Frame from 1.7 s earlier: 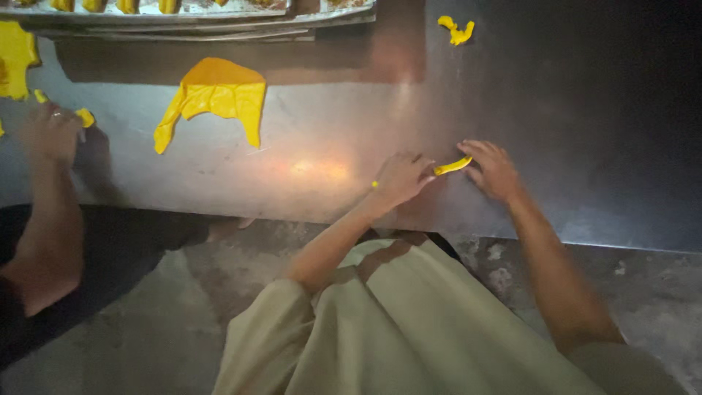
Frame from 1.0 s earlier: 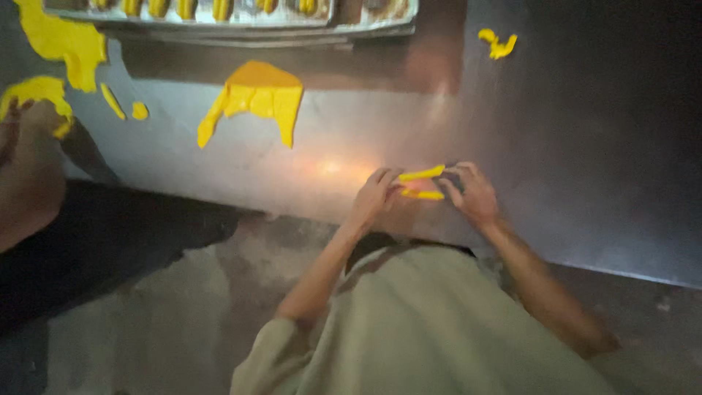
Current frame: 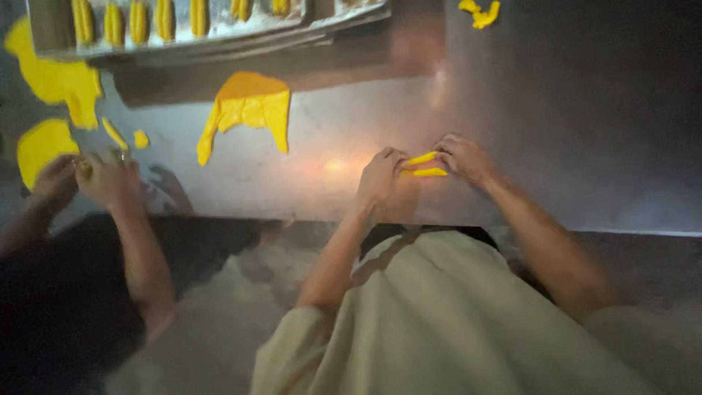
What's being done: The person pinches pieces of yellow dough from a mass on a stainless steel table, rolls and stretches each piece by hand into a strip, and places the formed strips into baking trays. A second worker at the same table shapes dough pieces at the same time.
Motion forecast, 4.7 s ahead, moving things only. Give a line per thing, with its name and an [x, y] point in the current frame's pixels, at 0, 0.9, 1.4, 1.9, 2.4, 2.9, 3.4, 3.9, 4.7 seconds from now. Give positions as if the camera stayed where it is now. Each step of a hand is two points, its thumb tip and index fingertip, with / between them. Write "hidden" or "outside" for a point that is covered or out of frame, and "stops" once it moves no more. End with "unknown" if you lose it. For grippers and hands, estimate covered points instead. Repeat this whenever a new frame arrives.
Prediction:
long yellow dough strip: [421, 159] [393, 175] [327, 140] hidden hidden hidden hidden hidden hidden
short yellow dough strip: [428, 172] [367, 207] [236, 182] hidden hidden hidden hidden hidden hidden
left hand: [402, 165]/[406, 158] [382, 188]/[387, 169] [264, 168]/[257, 157] [272, 168]/[264, 160] [270, 171]/[263, 163] [273, 141]/[267, 132] [324, 151]/[322, 138] [264, 140]/[258, 141] [277, 138]/[274, 145]
right hand: [440, 158]/[437, 150] [396, 190]/[394, 173] [328, 138]/[329, 132] outside [396, 175]/[388, 154] [420, 161]/[428, 152] [426, 123]/[445, 113] [457, 83]/[465, 79] [457, 80]/[465, 85]

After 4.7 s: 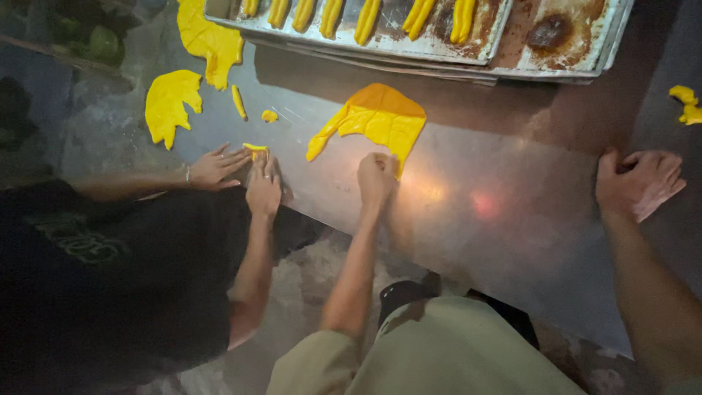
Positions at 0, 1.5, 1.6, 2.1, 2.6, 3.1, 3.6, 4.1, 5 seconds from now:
small yellow dough scrap: [689, 108] [689, 108] [689, 108] [689, 108] [689, 108] [690, 97] outside [575, 179] [614, 197]
yellow dough piece: hidden hidden hidden [474, 230] [503, 203] [533, 210] [501, 216] [496, 224] [502, 223]
left hand: [391, 157]/[385, 160] [372, 209]/[374, 205] [370, 209]/[374, 206] [387, 207]/[389, 203] [483, 217]/[490, 207] [526, 211]/[522, 202] [501, 215]/[494, 202] [487, 217]/[488, 214] [493, 224]/[492, 213]
right hand: [618, 161]/[626, 171] [401, 130]/[400, 124] [400, 137]/[397, 135] [458, 222]/[455, 222] [499, 212]/[501, 203] [673, 104]/[682, 83] [692, 105]/outside [577, 185]/[586, 176] [580, 211]/[589, 203]

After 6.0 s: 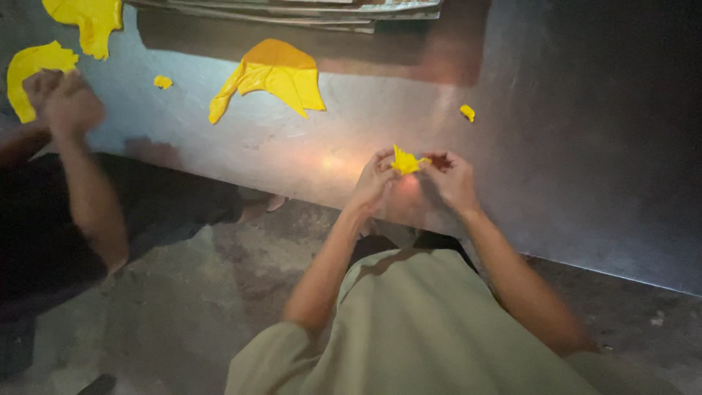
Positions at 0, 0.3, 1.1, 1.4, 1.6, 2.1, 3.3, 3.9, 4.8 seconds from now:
yellow dough piece: [406, 162] [408, 163] [391, 157] [395, 154] [400, 159] [418, 178] [465, 150] [453, 143] [489, 153]
left hand: [398, 170]/[396, 150] [403, 171]/[409, 150] [391, 161]/[396, 142] [391, 155]/[389, 136] [397, 161]/[405, 146] [418, 180]/[423, 167] [450, 153]/[457, 146] [444, 153]/[450, 140] [493, 164]/[491, 155]
right hand: [424, 167]/[426, 159] [425, 169]/[425, 161] [398, 170]/[404, 161] [404, 166]/[409, 159] [412, 169]/[414, 160] [483, 102]/[486, 93] [492, 159]/[496, 146] [464, 155]/[464, 140] [513, 148]/[509, 151]

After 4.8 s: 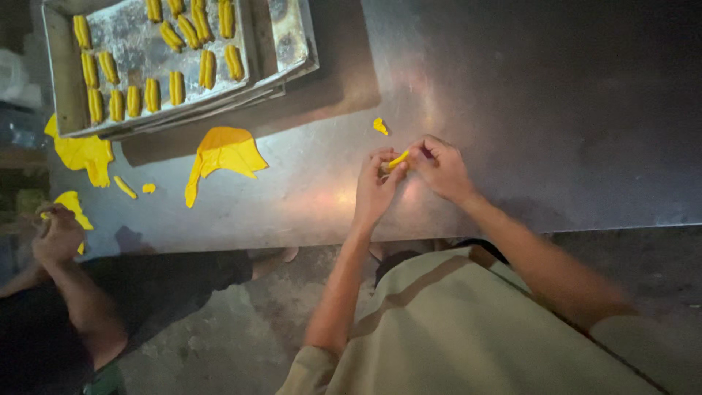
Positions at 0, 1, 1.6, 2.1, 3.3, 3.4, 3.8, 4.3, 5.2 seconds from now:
yellow dough piece: [398, 160] [396, 183] [405, 165] [400, 162] [385, 171] [383, 181] [490, 82] [448, 156] [440, 173]
left hand: [406, 168]/[403, 160] [381, 180]/[390, 167] [398, 166]/[403, 157] [393, 167]/[395, 163] [359, 152]/[377, 162] [358, 155]/[377, 167] [345, 186]/[361, 184] [383, 189]/[387, 186] [426, 178]/[438, 158]
right hand: [411, 150]/[416, 152] [400, 178]/[398, 172] [407, 150]/[414, 151] [404, 156]/[407, 156] [392, 165]/[386, 161] [387, 180]/[382, 174] [511, 124]/[509, 116] [449, 179]/[465, 156] [453, 176]/[445, 161]

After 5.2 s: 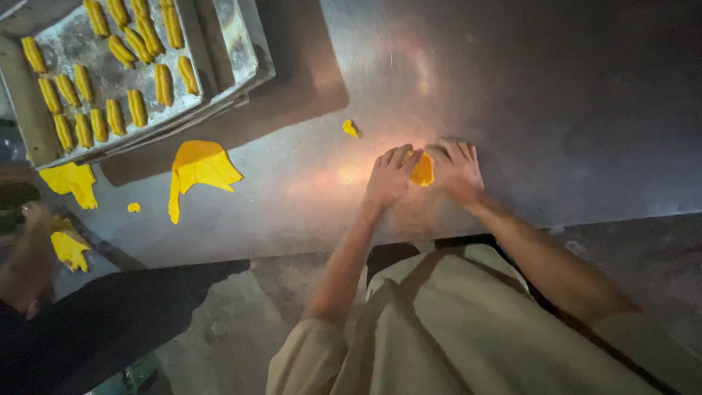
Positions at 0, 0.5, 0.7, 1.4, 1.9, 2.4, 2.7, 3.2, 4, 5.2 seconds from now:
yellow dough piece: [422, 168] [417, 161] [427, 168] [418, 185] [397, 123] [425, 138] [405, 145] [413, 186] [372, 12] [446, 82]
left hand: [407, 175]/[418, 154] [411, 180]/[424, 166] [414, 182]/[429, 168] [401, 193]/[403, 186] [323, 199]/[323, 194] [307, 231]/[309, 224] [282, 253]/[284, 247] [282, 242]/[283, 235] [334, 222]/[338, 214] [275, 282]/[279, 274]
right hand: [436, 171]/[427, 155] [431, 183]/[426, 170] [434, 180]/[433, 169] [429, 199]/[434, 183] [398, 147]/[397, 127] [419, 44]/[440, 4] [405, 109]/[432, 75] [434, 174]/[458, 147] [393, 86]/[384, 46] [252, 175]/[254, 159]

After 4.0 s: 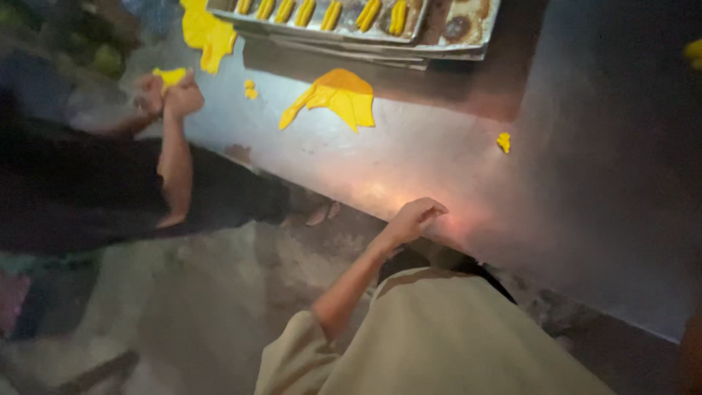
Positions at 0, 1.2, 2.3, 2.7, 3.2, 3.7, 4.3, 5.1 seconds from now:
yellow dough piece: [693, 53] [611, 158] stops
yellow dough piece: hidden hidden hidden [410, 155] [454, 198] [518, 191] [520, 210] [523, 207]
left hand: [436, 215]/[443, 210] [343, 235]/[349, 231] [333, 208]/[339, 204] [332, 209]/[338, 205] [448, 201]/[452, 195] [497, 214]/[510, 192] [512, 203]/[518, 190] [534, 182]/[540, 180]
right hand: [643, 121]/[667, 86] [387, 134]/[395, 122] [353, 113]/[352, 109] [394, 148]/[396, 153] [449, 192]/[449, 190] [535, 204]/[537, 195] [525, 207]/[528, 195] [528, 187]/[528, 179]

